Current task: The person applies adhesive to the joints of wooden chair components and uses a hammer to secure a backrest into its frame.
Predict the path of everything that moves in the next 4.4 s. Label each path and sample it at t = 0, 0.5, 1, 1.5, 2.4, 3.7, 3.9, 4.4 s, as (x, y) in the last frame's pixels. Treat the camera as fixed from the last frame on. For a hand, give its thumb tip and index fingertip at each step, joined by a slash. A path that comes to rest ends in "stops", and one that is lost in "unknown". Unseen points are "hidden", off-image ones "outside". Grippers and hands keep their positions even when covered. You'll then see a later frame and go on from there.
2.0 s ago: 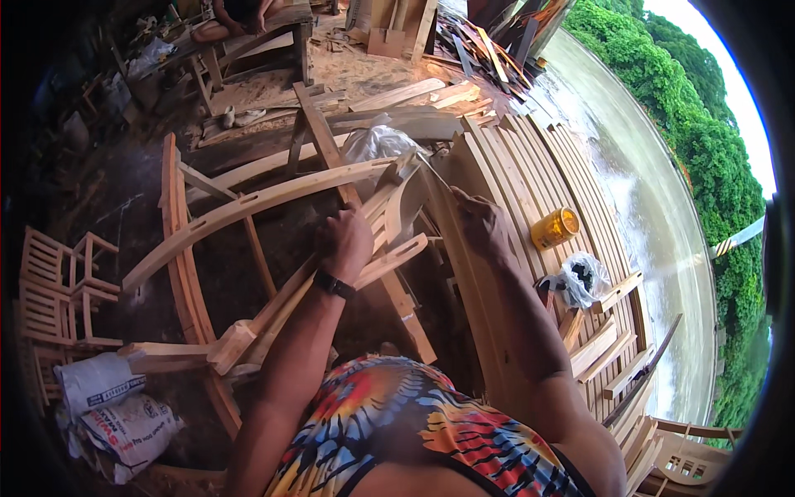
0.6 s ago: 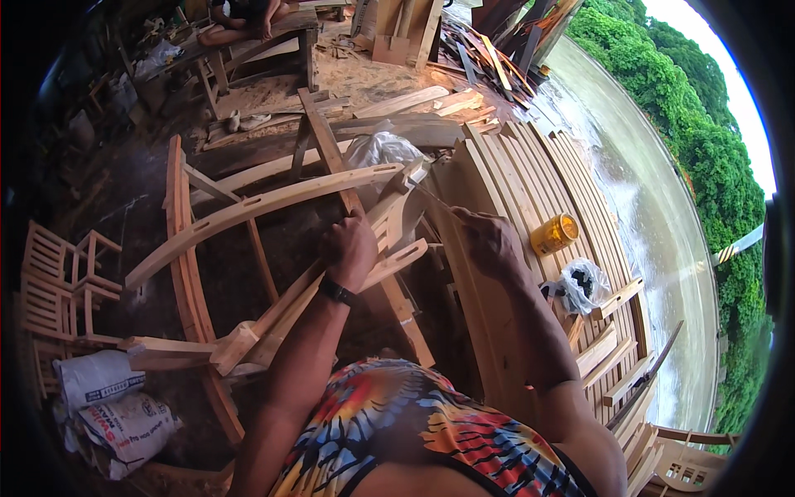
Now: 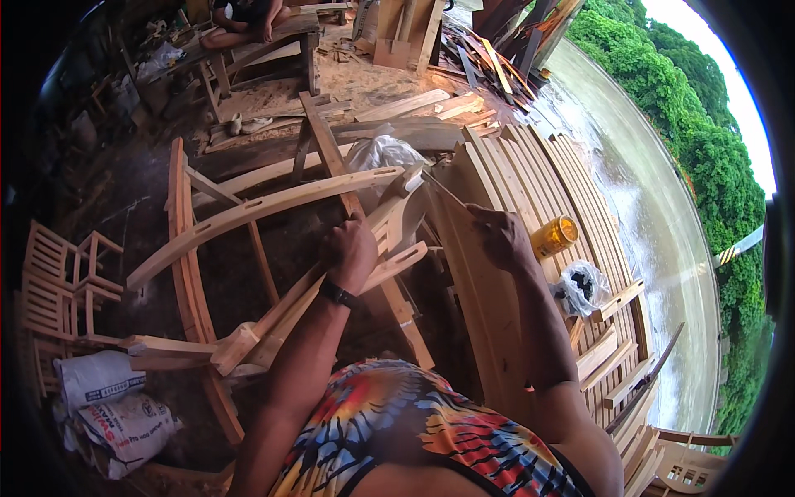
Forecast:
slatted wooden chair backrest: (344, 261) (344, 261) (322, 269) (303, 230) (306, 208) (315, 229) stops
flat wooden glue stick: (465, 206) (449, 220) (472, 241) (467, 267) (428, 286) (331, 305) (341, 306) (375, 305)
left hand: (359, 229)/(355, 225) (361, 232)/(355, 227) (321, 262)/(297, 267) (293, 198)/(273, 202) (301, 220)/(289, 214) (312, 227)/(321, 220) (312, 227)/(323, 221) (322, 231)/(327, 224)
right hand: (474, 224)/(467, 207) (464, 237)/(457, 220) (474, 246)/(468, 233) (469, 271)/(462, 259) (431, 291)/(420, 279) (333, 328)/(326, 294) (347, 327)/(337, 297) (398, 324)/(380, 299)

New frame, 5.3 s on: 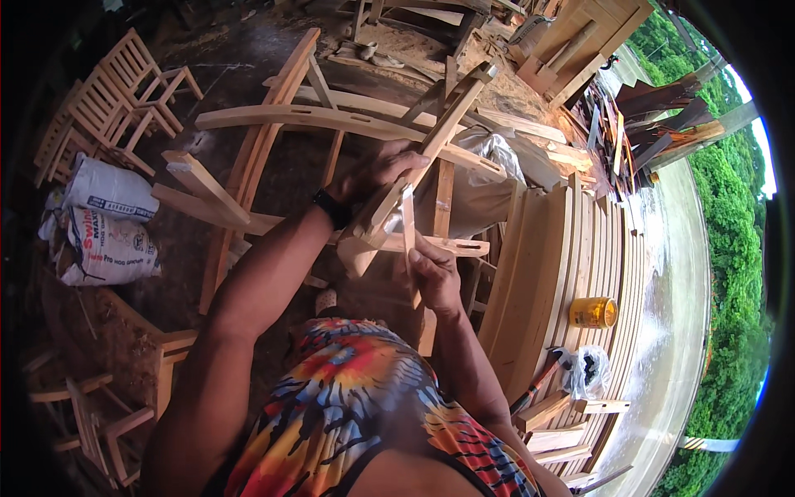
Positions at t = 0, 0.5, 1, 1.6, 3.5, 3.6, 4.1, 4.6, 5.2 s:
flat wooden glue stick: (411, 246) (444, 248) (463, 238) (456, 261) (440, 253) (437, 249) (441, 258) (463, 244) (444, 233)
left hand: (421, 161)/(430, 158) (409, 170)/(423, 163) (411, 166)/(423, 161) (410, 172)/(423, 159) (402, 161)/(409, 153) (410, 155)/(413, 157) (402, 148)/(407, 152) (403, 144)/(403, 157) (395, 146)/(403, 154)
right hand: (413, 253)/(403, 231) (454, 263)/(447, 248) (469, 250)/(472, 226) (468, 274)/(464, 247) (449, 263)/(443, 247) (448, 259)/(441, 242) (463, 271)/(443, 255) (473, 261)/(465, 236) (452, 250)/(439, 227)

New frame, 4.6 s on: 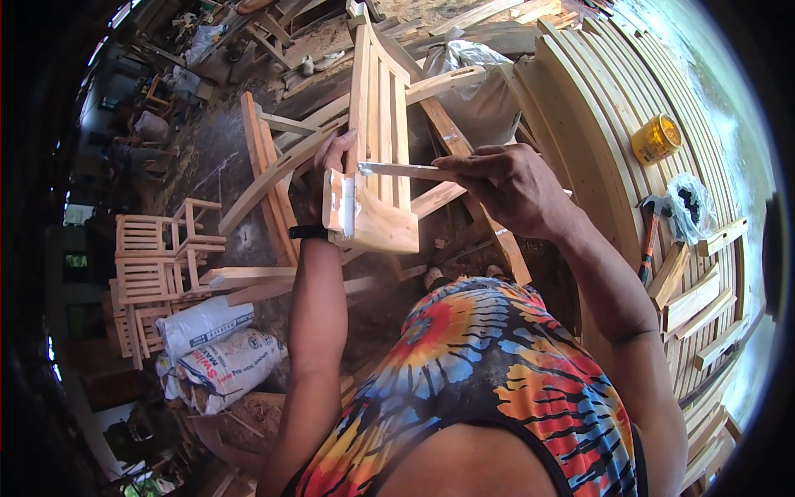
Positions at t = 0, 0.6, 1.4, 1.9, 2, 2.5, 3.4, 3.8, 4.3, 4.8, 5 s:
slatted wooden chair backrest: (380, 130) (377, 130) (379, 124) (376, 132) (373, 133) (377, 130) (381, 118) (397, 106) (440, 88) (382, 145) (365, 152)
flat wooden glue stick: (447, 175) (425, 178) (437, 167) (432, 231) (436, 227) (445, 171) (539, 197) (609, 246) (657, 245) (631, 230) (621, 215)
left hand: (346, 133)/(360, 139) (345, 137)/(362, 135) (361, 143)/(364, 134) (373, 158)/(363, 135) (370, 160)/(358, 136) (368, 161)/(363, 140) (373, 94)/(387, 90) (385, 99)/(396, 91) (435, 102)/(419, 81) (399, 124)/(392, 119) (370, 120)/(365, 122)
right hand: (469, 183)/(442, 167) (444, 187)/(417, 176) (460, 177)/(432, 162) (472, 237)/(427, 215) (473, 240)/(433, 220) (466, 179)/(441, 165) (552, 216)/(546, 196) (609, 251)/(610, 229) (660, 254)/(664, 233) (637, 233)/(639, 208) (624, 216)/(624, 192)

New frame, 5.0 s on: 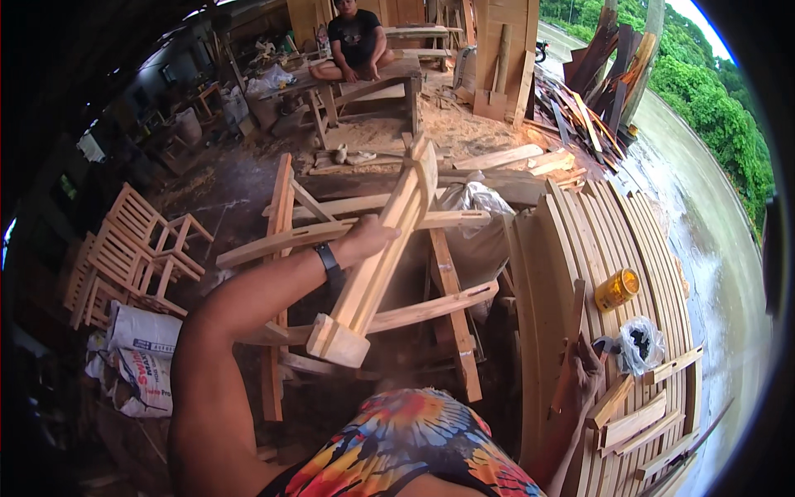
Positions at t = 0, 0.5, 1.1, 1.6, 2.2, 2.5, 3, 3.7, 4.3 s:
slatted wooden chair backrest: (381, 255) (371, 251) (379, 249) (367, 243) (363, 242) (363, 247) (372, 247) stops
flat wooden glue stick: (571, 345) (532, 332) (448, 218) (420, 172) (408, 157) (409, 156) (424, 152) (424, 152) (426, 146)
left hand: (396, 231)/(390, 231) (381, 229)/(377, 233) (394, 229)/(378, 228) (371, 230)/(369, 225) (367, 228)/(365, 226) (370, 233)/(365, 221) (379, 234)/(375, 225) stops
right hand: (573, 346)/(578, 329) (535, 336)/(538, 319) (456, 233)/(457, 219) (420, 174)/(419, 166) (418, 164)/(409, 159) (431, 154)/(419, 152) (433, 152)/(434, 157) (438, 158)/(427, 152) (443, 151)/(427, 147)

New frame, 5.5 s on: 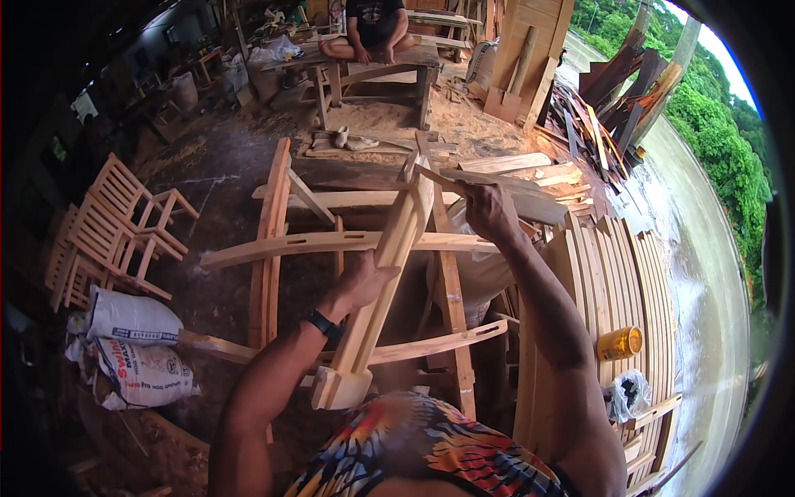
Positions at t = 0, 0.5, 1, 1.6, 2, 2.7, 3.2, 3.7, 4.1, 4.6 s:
flat wooden glue stick: (457, 188) (455, 192) (459, 190) (467, 187) (465, 179) (449, 190) (451, 203) (462, 201) (471, 195) (471, 176)
right hand: (471, 192)/(455, 178) (470, 199)/(456, 188) (480, 205)/(462, 190) (479, 201)/(462, 185) (479, 193)/(462, 177) (466, 205)/(452, 184) (463, 215)/(463, 212) (479, 219)/(461, 199) (489, 210)/(468, 194) (487, 192)/(467, 177)

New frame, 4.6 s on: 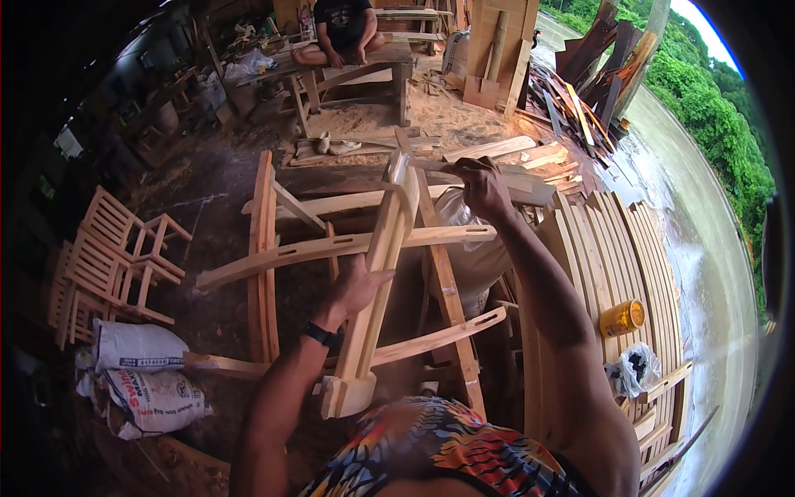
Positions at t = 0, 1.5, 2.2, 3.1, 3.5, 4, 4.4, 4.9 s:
slatted wooden chair backrest: (376, 283) (373, 280) (357, 288) (367, 301) (369, 297) (370, 300) (376, 298) (376, 295)
flat wooden glue stick: (451, 169) (659, 325) (578, 308) (386, 397) (393, 409) (398, 405) (394, 429) (390, 426)
left hand: (389, 274)/(385, 265) (355, 267)/(356, 271) (355, 262)/(355, 274) (397, 261)/(393, 268) (398, 261)/(393, 268) (397, 261)/(397, 264) (401, 260)/(399, 257) (399, 257)/(399, 251)
right hand: (469, 183)/(447, 171) (638, 315)/(638, 315) (583, 322)/(579, 312) (399, 416)/(386, 399) (418, 420)/(389, 408) (424, 417)/(400, 400) (422, 446)/(395, 422) (412, 441)/(390, 425)

